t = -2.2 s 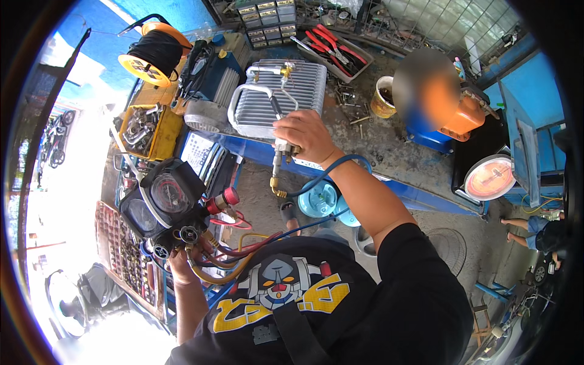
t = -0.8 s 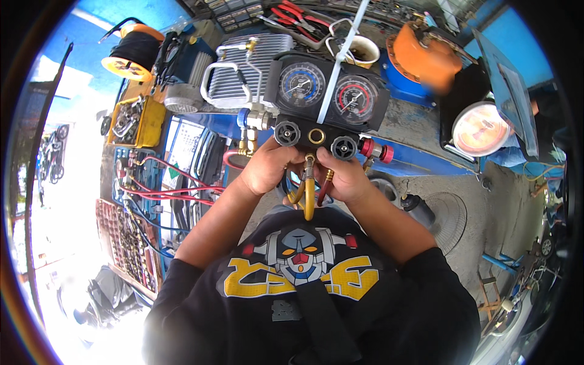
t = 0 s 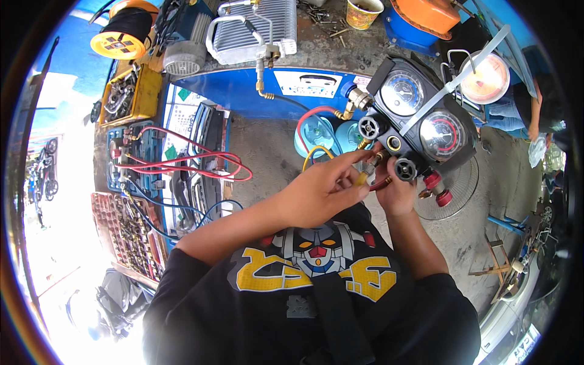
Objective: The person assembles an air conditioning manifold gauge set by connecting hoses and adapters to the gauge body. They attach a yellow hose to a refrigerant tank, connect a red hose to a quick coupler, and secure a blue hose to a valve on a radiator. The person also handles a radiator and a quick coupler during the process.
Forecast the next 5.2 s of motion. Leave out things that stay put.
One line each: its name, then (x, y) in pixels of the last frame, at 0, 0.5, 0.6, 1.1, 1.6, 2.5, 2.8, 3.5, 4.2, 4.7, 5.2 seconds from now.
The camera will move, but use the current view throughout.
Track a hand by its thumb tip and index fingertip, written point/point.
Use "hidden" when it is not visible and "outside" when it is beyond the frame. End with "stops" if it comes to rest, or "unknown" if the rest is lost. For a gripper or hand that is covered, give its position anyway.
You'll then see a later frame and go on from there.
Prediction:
black manifold gauge set: (415, 123) (419, 142) (423, 139) (434, 119) (438, 108) (432, 100) (429, 117) (436, 123) (479, 60) (481, 35) (485, 36)
yellow hose: (317, 152) (346, 197) (351, 206) (350, 178) (348, 180) (364, 104) (364, 95) (362, 94) (366, 101) (368, 94) (369, 90)
red hose: (310, 114) (351, 199) (336, 210) (326, 223) (331, 220) (383, 154) (360, 154) (373, 157) (424, 122) (424, 108) (424, 106)
blue hose: (306, 109) (314, 111) (315, 111) (344, 220) (350, 218) (364, 116) (361, 130) (358, 122) (411, 96) (409, 82) (410, 79)
left hand: (363, 191)/(367, 161) (360, 171)/(371, 155) (363, 164)/(372, 149) (368, 147)/(369, 127) (383, 143)/(377, 130) (413, 4)/outside outside outside outside outside outside
right hand: (382, 162)/(378, 148) (371, 176)/(369, 163) (376, 165)/(373, 152) (398, 152)/(376, 137) (416, 154)/(385, 138) (442, 135)/(422, 126) (421, 154)/(422, 147) (428, 162)/(436, 153) (510, 104)/(475, 77) (513, 76)/(476, 53) (514, 78)/(479, 54)

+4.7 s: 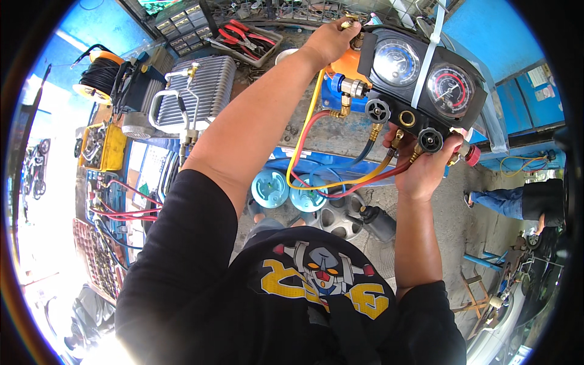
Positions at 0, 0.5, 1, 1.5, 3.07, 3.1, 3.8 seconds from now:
black manifold gauge set: (420, 87) (427, 87) (422, 83) (437, 103) (431, 109) (430, 109) (340, 82)
yellow hose: (292, 166) (292, 163) (291, 167) (290, 166) (289, 169) (288, 168) (342, 176)
blue hose: (310, 166) (313, 162) (305, 163) (306, 160) (312, 165) (313, 165) (232, 176)
left hand: (361, 29)/(344, 16) (360, 30)/(343, 17) (358, 34)/(347, 27) (340, 15)/(340, 24) (345, 10)/(341, 19) (344, 10)/(339, 18) (345, 130)/(351, 117)
right hand: (462, 136)/(412, 113) (466, 138)/(416, 114) (463, 136)/(413, 112) (476, 159)/(434, 122) (472, 165)/(427, 130) (472, 165)/(426, 130) (398, 113)/(357, 116)

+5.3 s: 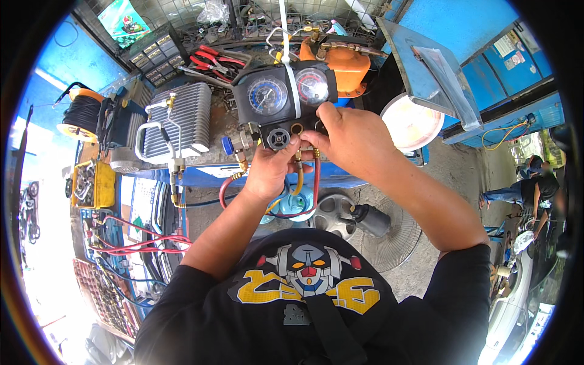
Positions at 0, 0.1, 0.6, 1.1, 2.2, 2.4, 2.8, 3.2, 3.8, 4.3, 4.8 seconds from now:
black manifold gauge set: (290, 100) (288, 104) (255, 101) (243, 101) (229, 92) (235, 93) (260, 94) (301, 112) (283, 118) (268, 115) (268, 111)
yellow hose: (297, 190) (296, 191) (268, 203) (257, 200) (248, 203) (242, 207) (266, 220) (251, 190) (243, 211) (231, 213) (222, 209)
red hose: (310, 209) (308, 212) (299, 211) (284, 211) (285, 199) (299, 194) (340, 210) (307, 209) (299, 225) (278, 225) (270, 221)
blue hose: (210, 203) (210, 201) (198, 204) (191, 204) (250, 171) (255, 168) (202, 205) (214, 203) (272, 201) (226, 199) (215, 205)
left hand: (293, 138)/(304, 135) (291, 139)/(302, 137) (263, 137)/(277, 131) (251, 137)/(267, 129) (235, 118)/(256, 113) (234, 110)/(258, 104) (266, 124)/(281, 115) (303, 155)/(311, 153) (176, 207)/(178, 197) (168, 188)/(181, 197) (173, 188)/(186, 202)
right hand: (328, 147)/(324, 121) (320, 148)/(325, 125) (313, 32)/(313, 17) (313, 36)/(316, 28) (307, 121)/(311, 118) (292, 192)/(292, 185) (329, 213)/(334, 214) (327, 190)/(317, 170) (293, 150)/(276, 151) (284, 144)/(268, 148) (283, 141)/(264, 143)

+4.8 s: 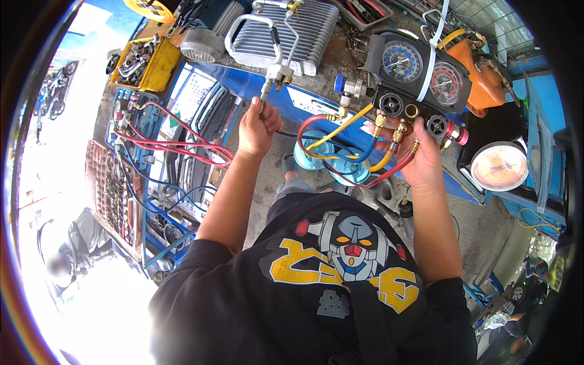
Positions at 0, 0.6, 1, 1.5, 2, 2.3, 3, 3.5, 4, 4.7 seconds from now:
black manifold gauge set: (420, 80) (412, 74) (415, 76) (411, 78) (386, 75) (375, 77) (384, 94) (386, 122) (387, 127) (377, 115)
yellow hose: (315, 146) (313, 145) (321, 153) (318, 148) (345, 160) (337, 168) (343, 182) (362, 198) (429, 63) (439, 57)
red hose: (363, 185) (359, 186) (366, 191) (363, 190) (365, 198) (354, 195) (351, 195) (371, 206) (375, 199) (383, 203)
blue hose: (297, 136) (295, 134) (292, 146) (296, 134) (280, 129) (274, 126) (275, 131) (287, 141) (286, 134) (288, 137)
left hand: (254, 97)/(263, 117) (252, 98)/(266, 121) (254, 98)/(262, 119) (252, 108)/(254, 101) (375, 137)/(386, 134) (366, 133)/(382, 133) (371, 150)/(377, 145) (383, 174)/(384, 166) (381, 173)/(380, 168) (378, 169)/(380, 159)
right hand: (421, 118)/(396, 106) (417, 114)/(390, 104) (416, 117)/(397, 110) (411, 119)/(389, 110) (387, 125)/(375, 122) (378, 164)/(403, 146) (394, 161)/(395, 141) (408, 177)/(411, 161) (402, 183)/(401, 167) (467, 116)/(478, 97)

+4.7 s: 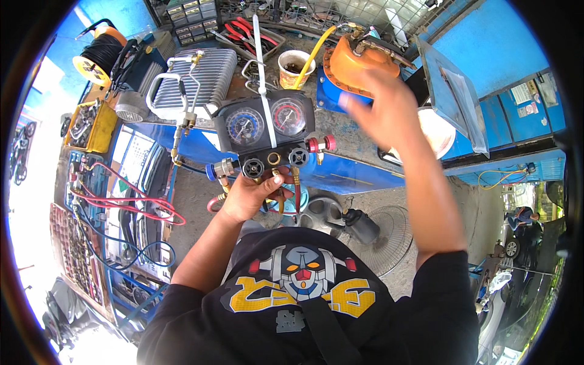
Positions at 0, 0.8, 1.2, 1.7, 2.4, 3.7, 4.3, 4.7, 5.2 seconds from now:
black manifold gauge set: (268, 130) (239, 120) (242, 119) (243, 117) (242, 119) (328, 140) (250, 118) (110, 167) (77, 220)
yellow hose: (310, 59) (299, 64) (301, 61) (303, 60) (299, 72) (256, 167) (276, 208) (211, 207) (177, 237)
red hose: (297, 208) (285, 209) (285, 206) (286, 205) (285, 206) (324, 217) (297, 221) (307, 234) (300, 234)
blue hose: (196, 170) (180, 166) (180, 163) (182, 164) (182, 167) (213, 175) (257, 208) (184, 239) (162, 256)
left hand: (281, 178)/(285, 170) (258, 171)/(267, 158) (260, 169)/(269, 158) (261, 167)/(269, 155) (259, 169)/(268, 161) (316, 205)/(322, 202) (260, 178)/(272, 161) (149, 209)/(155, 184) (113, 235)/(112, 218)
right hand: (346, 97)/(353, 75) (353, 25)/(356, 21) (353, 27)/(356, 21) (356, 27)/(362, 22) (354, 27)/(357, 22) (335, 176)/(318, 172) (299, 227)/(286, 211) (300, 239)/(304, 236) (293, 238)/(295, 236)

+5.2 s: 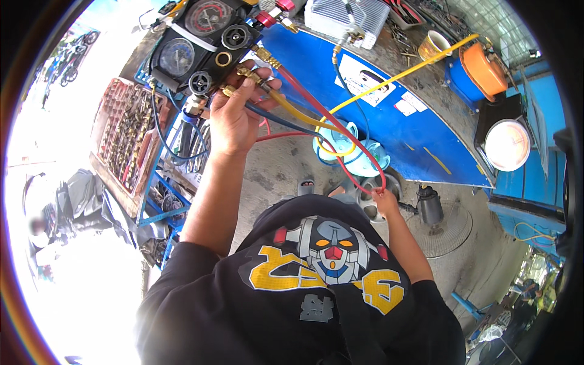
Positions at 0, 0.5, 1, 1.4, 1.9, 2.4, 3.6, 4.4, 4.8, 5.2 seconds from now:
black manifold gauge set: (203, 44) (208, 36) (223, 28) (219, 22) (243, 21) (295, 17) (443, 111) (449, 130) (446, 132) (443, 136)
yellow hose: (333, 111) (340, 109) (343, 114) (354, 112) (371, 104) (363, 110) (387, 103) (398, 96) (398, 98) (399, 106)
red hose: (379, 191) (378, 199) (380, 204) (410, 195) (407, 199) (393, 205) (424, 166) (415, 176) stops
blue hose: (297, 128) (297, 124) (305, 122) (314, 121) (325, 124) (333, 122) (360, 87) (356, 104) stops
left hand: (245, 79)/(253, 64) (252, 73)/(259, 58) (264, 67)/(272, 53) (262, 58)/(269, 49) (281, 62)/(286, 49) (322, 69)/(330, 61) (426, 150)/(424, 142) (325, 52)/(323, 58) (321, 50)/(321, 61) (314, 45)/(326, 60)
right hand: (371, 192)/(372, 192) (374, 198)/(373, 197) (375, 202)/(374, 202) (410, 188)/(404, 191) (407, 192)/(402, 195) (390, 200)/(387, 204) (436, 140)/(426, 130) (437, 152)/(429, 142) (432, 155)/(427, 145) (428, 160)/(424, 150)

